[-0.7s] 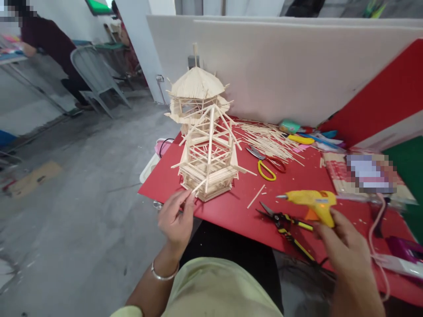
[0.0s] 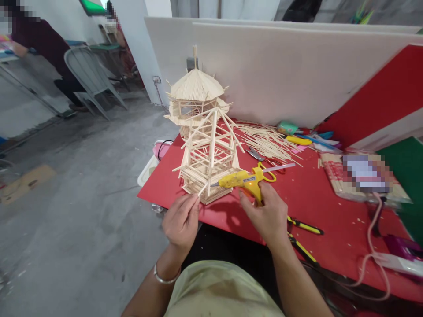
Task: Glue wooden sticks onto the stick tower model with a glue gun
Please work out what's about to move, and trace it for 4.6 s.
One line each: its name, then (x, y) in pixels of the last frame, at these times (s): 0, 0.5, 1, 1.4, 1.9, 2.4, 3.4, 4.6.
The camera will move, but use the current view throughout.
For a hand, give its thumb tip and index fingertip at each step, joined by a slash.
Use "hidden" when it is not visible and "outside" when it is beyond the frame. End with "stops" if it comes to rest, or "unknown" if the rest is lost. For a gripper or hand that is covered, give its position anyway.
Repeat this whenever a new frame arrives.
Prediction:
yellow hot glue gun: (246, 180) (245, 180) (245, 185) (246, 185) (246, 186) (249, 189) (315, 191) (324, 199)
left hand: (196, 202)/(198, 196) (197, 204)/(199, 196) (201, 207)/(205, 201) (204, 207)/(206, 201) stops
right hand: (242, 192)/(252, 186) (243, 192)/(251, 184) (244, 197)/(251, 189) (245, 196)/(252, 188) (239, 199)/(252, 192) (244, 199)/(250, 196) (313, 201)/(316, 197) (254, 204)/(250, 203)

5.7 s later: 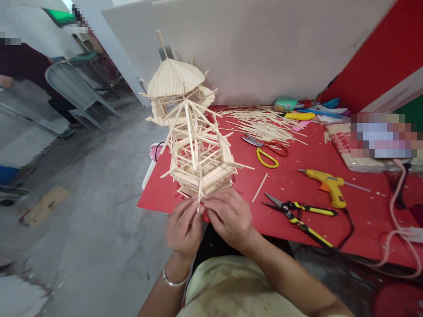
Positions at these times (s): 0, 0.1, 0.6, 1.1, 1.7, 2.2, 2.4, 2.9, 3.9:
right hand: (209, 207)/(203, 207) (209, 206)/(202, 206) (210, 205)/(201, 204) (212, 199)/(204, 196) (210, 198)/(202, 195) (209, 198)/(202, 194) (210, 197)/(201, 195) (210, 197)/(201, 195) (210, 201)/(204, 194)

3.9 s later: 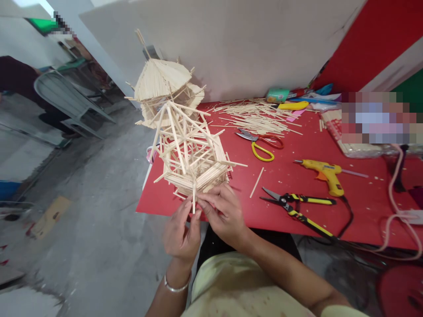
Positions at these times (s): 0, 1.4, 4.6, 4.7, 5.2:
yellow hot glue gun: (326, 172) (326, 172) (194, 249) (193, 243) (207, 237)
stick tower model with open roof frame: (190, 152) (190, 152) (186, 164) stops
wooden stick: (194, 197) (194, 197) (189, 202) (187, 202) (185, 204)
left hand: (198, 210)/(190, 202) (199, 212)/(190, 204) (178, 209)/(195, 207) (176, 209)/(194, 207) (176, 206)/(194, 205)
right hand: (203, 202)/(196, 196) (204, 203)/(197, 197) (250, 236)/(274, 217) (248, 231)/(270, 215) (259, 226)/(281, 213)

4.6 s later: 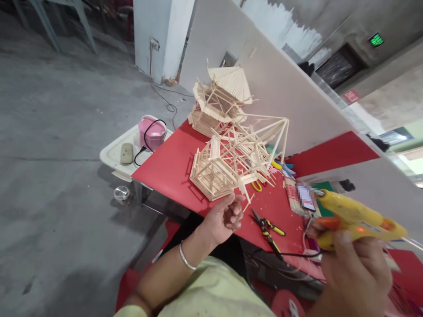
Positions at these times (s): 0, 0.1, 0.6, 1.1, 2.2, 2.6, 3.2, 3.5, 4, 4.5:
yellow hot glue gun: (357, 220) (349, 218) (334, 218) (325, 219) (310, 210) (304, 198) (309, 202) (303, 201) (322, 215) (383, 236)
stick tower model with open roof frame: (233, 160) (233, 160) (236, 160) (237, 161) (237, 161) (237, 161) (233, 161) (232, 158) (234, 159) (259, 167)
wooden stick: (245, 193) (245, 192) (247, 193) (246, 191) (246, 194) (247, 193) (242, 191) (234, 188) (232, 184) (279, 209)
left hand: (234, 194)/(241, 199) (235, 194)/(243, 199) (244, 191)/(248, 197) (248, 192)/(236, 202) (247, 194)/(239, 201) (246, 192)/(242, 200) (206, 173)/(203, 165) (209, 166)/(208, 166) (218, 163)/(210, 166) (250, 169)/(237, 180)
right hand: (334, 228)/(333, 222) (328, 225)/(328, 221) (323, 226)/(323, 223) (320, 229)/(317, 223) (307, 221)/(305, 219) (304, 212)/(309, 227) (312, 216)/(316, 231) (312, 214)/(323, 232) (329, 228)/(348, 249) outside

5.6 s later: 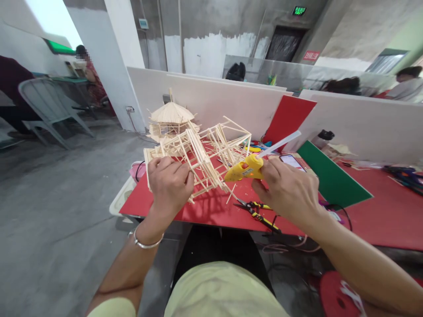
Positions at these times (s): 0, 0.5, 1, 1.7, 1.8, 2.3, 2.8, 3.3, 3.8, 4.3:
yellow hot glue gun: (247, 167) (244, 168) (244, 169) (246, 173) (247, 174) (251, 177) (251, 179) (248, 180) (245, 176) (248, 166)
stick tower model with open roof frame: (200, 159) (201, 160) (202, 160) (199, 160) (199, 160) (197, 160) (197, 160) (196, 161) (194, 161) (189, 162)
left hand: (187, 170)/(187, 180) (188, 171)/(187, 181) (188, 172)/(187, 181) (186, 171)/(185, 180) (186, 171)/(185, 180) (184, 170)/(183, 180) (183, 171)/(182, 181) (182, 171)/(181, 182) (179, 173)/(178, 184) (171, 175)/(167, 189)
right hand: (259, 175)/(258, 163) (257, 175)/(256, 164) (258, 176)/(255, 164) (260, 179)/(258, 167) (261, 180)/(259, 168) (263, 184)/(263, 172) (264, 184)/(264, 177) (260, 185)/(260, 177) (257, 180)/(256, 169) (252, 173)/(261, 170)

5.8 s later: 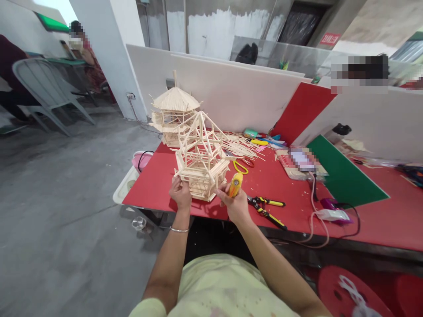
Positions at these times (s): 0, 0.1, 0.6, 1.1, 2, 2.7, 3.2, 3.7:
yellow hot glue gun: (235, 185) (240, 185) (249, 186) (244, 190) (246, 181) (241, 180) (237, 180) (237, 181)
stick tower model with open roof frame: (201, 160) (201, 161) (207, 163) (216, 161) (221, 158) stops
right hand: (215, 192)/(226, 193) (220, 193)/(230, 194) (228, 194)/(238, 196) (226, 202)/(233, 203) (250, 188)/(243, 193) (245, 187)/(238, 184) (241, 187)/(236, 184) (242, 188)/(237, 187)

